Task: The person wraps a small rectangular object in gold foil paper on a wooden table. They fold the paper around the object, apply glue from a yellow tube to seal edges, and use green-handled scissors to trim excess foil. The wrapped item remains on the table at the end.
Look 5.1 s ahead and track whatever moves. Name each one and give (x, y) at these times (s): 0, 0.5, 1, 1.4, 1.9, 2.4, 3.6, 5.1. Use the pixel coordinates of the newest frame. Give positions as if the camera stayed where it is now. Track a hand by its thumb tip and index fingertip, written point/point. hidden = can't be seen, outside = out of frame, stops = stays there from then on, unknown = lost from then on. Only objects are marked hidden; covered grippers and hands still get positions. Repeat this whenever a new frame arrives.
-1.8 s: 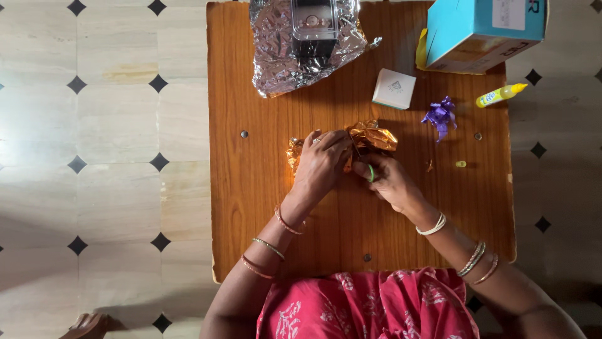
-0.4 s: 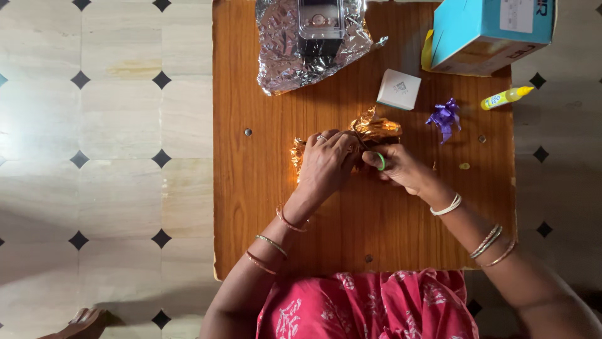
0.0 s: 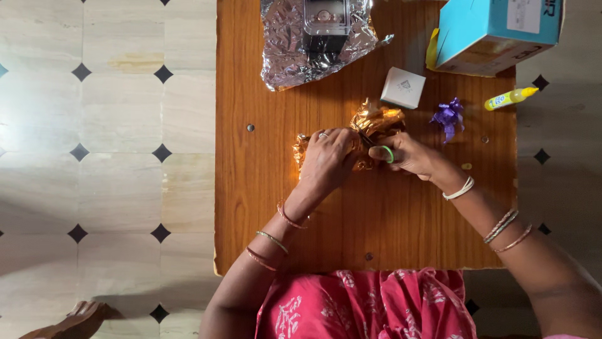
green-handled scissors: (381, 150) (385, 163) (415, 166) (388, 178) (378, 170) (383, 172) (385, 164) (387, 163)
gold and silver foil strip: (378, 119) (382, 122) (393, 140) (386, 134) stops
left hand: (358, 152)/(353, 139) (354, 148)/(348, 134) (367, 141)/(356, 134) (360, 131)/(356, 128) (358, 134)/(357, 134) (357, 133)/(355, 133) (357, 131)/(357, 130) (358, 137)/(353, 134)
right hand: (372, 153)/(378, 165) (385, 177)/(384, 148) (414, 181)/(410, 161) (403, 195)/(386, 172) (384, 179)/(370, 170) (389, 186)/(379, 174) (396, 183)/(376, 164) (392, 170)/(386, 169)

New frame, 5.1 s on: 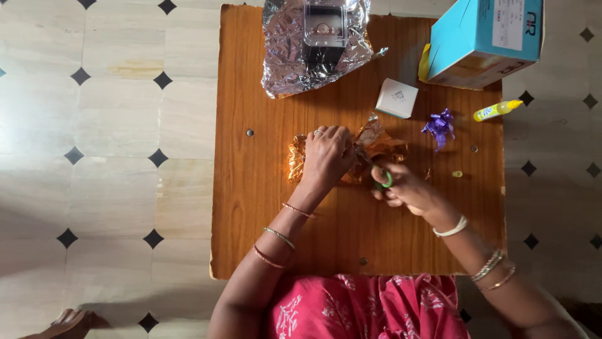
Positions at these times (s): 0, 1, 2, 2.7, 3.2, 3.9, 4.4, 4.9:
gold and silver foil strip: (381, 142) (383, 148) (378, 143) (377, 140) (382, 140) (387, 142) (386, 136) (384, 128)
left hand: (351, 145)/(346, 142) (353, 143)/(352, 141) (350, 147)/(346, 149) (351, 145)/(347, 142) (352, 147)/(350, 143) (352, 138)/(354, 124) (360, 146)/(357, 138) (356, 143)/(356, 140)
right hand: (384, 179)/(377, 177) (372, 185)/(372, 189) (371, 165)/(376, 180) (371, 164)/(368, 179) (368, 177)/(361, 162) (382, 176)/(369, 159) (387, 187)/(374, 168) (374, 176)/(369, 161)

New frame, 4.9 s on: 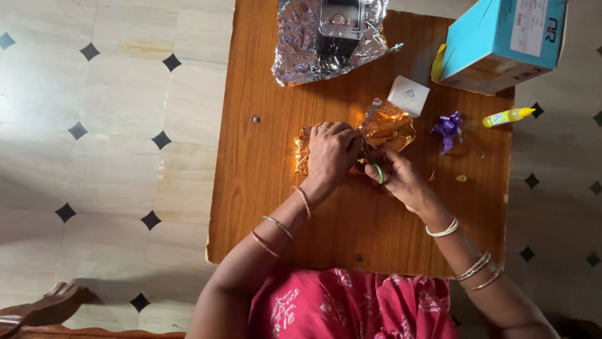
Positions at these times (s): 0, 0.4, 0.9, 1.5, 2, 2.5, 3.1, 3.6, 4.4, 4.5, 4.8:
green-handled scissors: (375, 166) (376, 167) (380, 164) (380, 162) (380, 160) (386, 160) (428, 205) (412, 209) (406, 205) stops
gold and silver foil strip: (388, 126) (385, 125) (384, 124) (382, 124) (383, 122) (383, 125) (386, 134) (386, 134) (384, 128) (388, 127) (378, 110)
left hand: (358, 139)/(358, 137) (357, 136)/(355, 132) (356, 137)/(353, 130) (357, 136)/(356, 135) (358, 137)/(357, 136) (356, 136)/(352, 133) (355, 136)/(348, 131) (355, 137)/(349, 127) (357, 128)/(350, 114) (359, 128)/(348, 111) (354, 127)/(348, 122)
right hand: (373, 175)/(368, 160) (368, 173)/(366, 156) (373, 168)/(369, 155) (373, 166)/(369, 151) (370, 163)/(366, 154) (392, 175)/(378, 154) (425, 222)/(427, 206) (420, 212)/(419, 201) (406, 132)/(403, 127) (411, 130)/(411, 122) (375, 136)/(366, 126)

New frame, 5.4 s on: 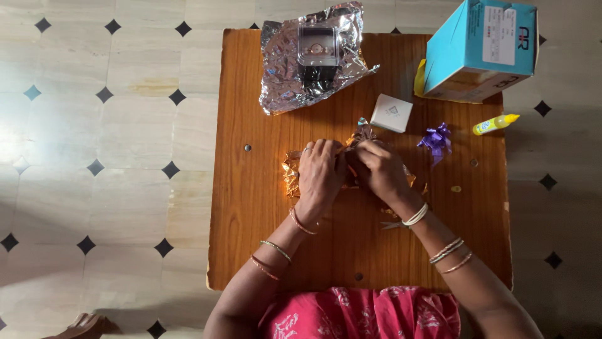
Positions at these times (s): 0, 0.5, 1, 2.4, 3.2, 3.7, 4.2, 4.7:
gold and silver foil strip: (377, 153) (379, 155) (385, 170) (392, 179) (381, 168) (393, 161) (384, 177) (384, 177)
left hand: (343, 153)/(337, 150) (347, 158)/(343, 154) (344, 161)/(340, 142) (350, 158)/(337, 154) (344, 156)/(338, 135) (344, 165)/(341, 156) (347, 166)/(341, 162) (347, 168)/(344, 165)
right hand: (359, 157)/(353, 151) (373, 170)/(363, 169) (383, 160)/(357, 145) (448, 251)/(450, 239) (365, 164)/(351, 149) (376, 159)/(365, 146) (395, 179)/(395, 170) (438, 267)/(443, 250)

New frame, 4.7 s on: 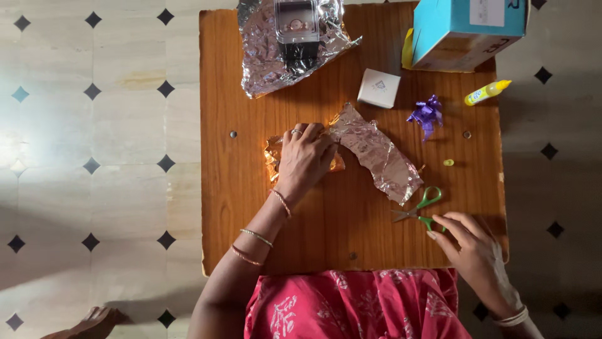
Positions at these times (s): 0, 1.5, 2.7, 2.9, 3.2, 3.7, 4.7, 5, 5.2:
green-handled scissors: (420, 212) (426, 215) (363, 165) (358, 162) (356, 161) (358, 162) (360, 159) (345, 151) (347, 154)
gold and silver foil strip: (376, 153) (376, 153) (376, 153) (376, 153) (372, 144) (379, 140) (369, 138) stops
left hand: (334, 146)/(331, 143) (335, 151)/(329, 147) (336, 153)/(331, 144) (334, 151)/(332, 146) (330, 149)/(331, 143) (329, 150)/(328, 150) (324, 135)/(322, 128) (317, 129)/(315, 128) (324, 126)/(322, 119)
right hand: (433, 238)/(439, 221) (441, 238)/(444, 218) (384, 184)/(377, 175) (380, 180)/(373, 177) (374, 177)/(370, 176) (368, 175)/(368, 174) (370, 152)/(365, 157) (353, 167)/(364, 166) (347, 166)/(347, 161)

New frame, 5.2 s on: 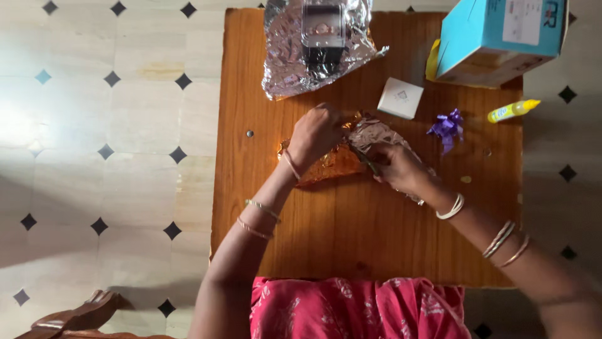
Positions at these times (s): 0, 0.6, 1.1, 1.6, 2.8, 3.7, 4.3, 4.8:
green-handled scissors: (365, 159) (364, 155) (356, 144) (358, 147) (362, 147) (362, 147) (455, 205) (482, 166)
gold and silver foil strip: (388, 145) (387, 143) (383, 141) (384, 143) (388, 151) (386, 148) (395, 162) (395, 162)
left hand: (344, 128)/(342, 120) (356, 117)/(356, 113) (356, 117)/(358, 114) (358, 118)/(360, 115) (365, 127)/(365, 119) (368, 125)/(369, 117) (364, 106)/(370, 87) (355, 112)/(364, 95)
right hand: (362, 170)/(362, 165) (360, 162)/(363, 163) (361, 159)/(359, 156) (357, 160)/(360, 157) (357, 154)/(357, 151) (361, 130)/(355, 131) (450, 214)/(465, 211) (487, 174)/(492, 164)

